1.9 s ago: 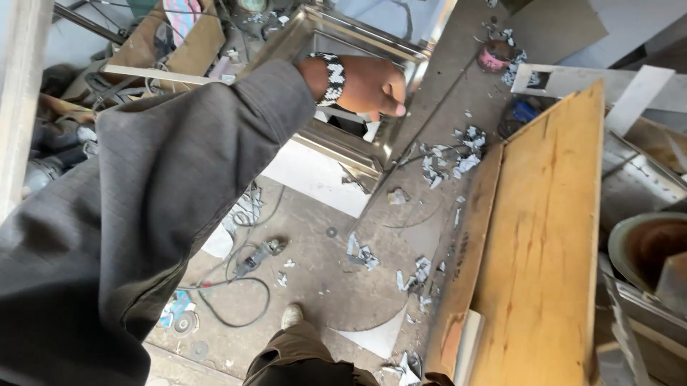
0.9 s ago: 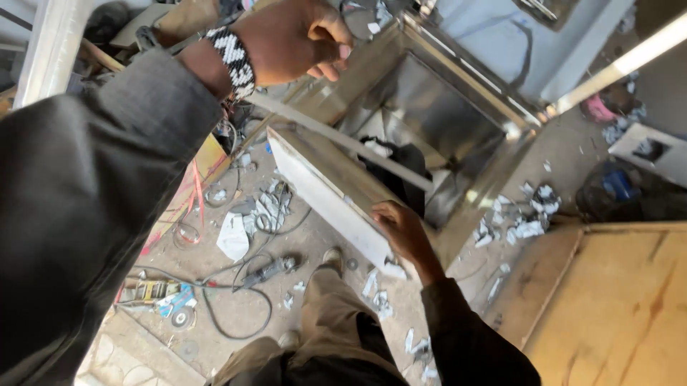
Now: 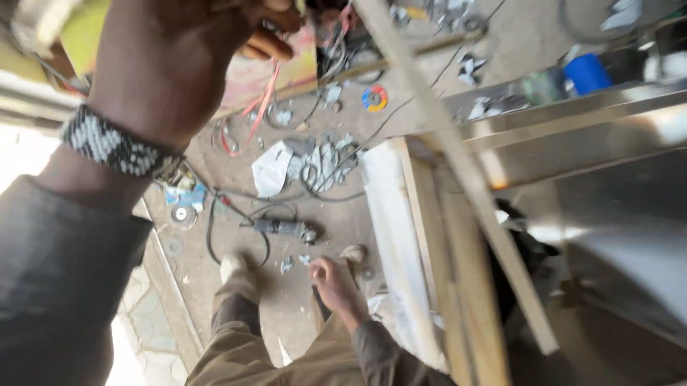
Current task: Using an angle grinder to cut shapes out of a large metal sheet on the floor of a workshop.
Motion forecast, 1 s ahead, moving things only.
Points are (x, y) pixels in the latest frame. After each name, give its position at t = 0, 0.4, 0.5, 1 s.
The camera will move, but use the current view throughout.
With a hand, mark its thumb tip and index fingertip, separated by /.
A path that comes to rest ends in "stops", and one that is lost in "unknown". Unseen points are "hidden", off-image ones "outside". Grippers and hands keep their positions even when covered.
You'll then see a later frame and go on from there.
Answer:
left hand: outside/(289, 10) (229, 179)/(241, 174) (235, 183)/(246, 179) (247, 200)/(257, 198)
right hand: (320, 266)/(311, 268) (302, 229)/(301, 231) (292, 226)/(291, 231) (289, 218)/(287, 220)

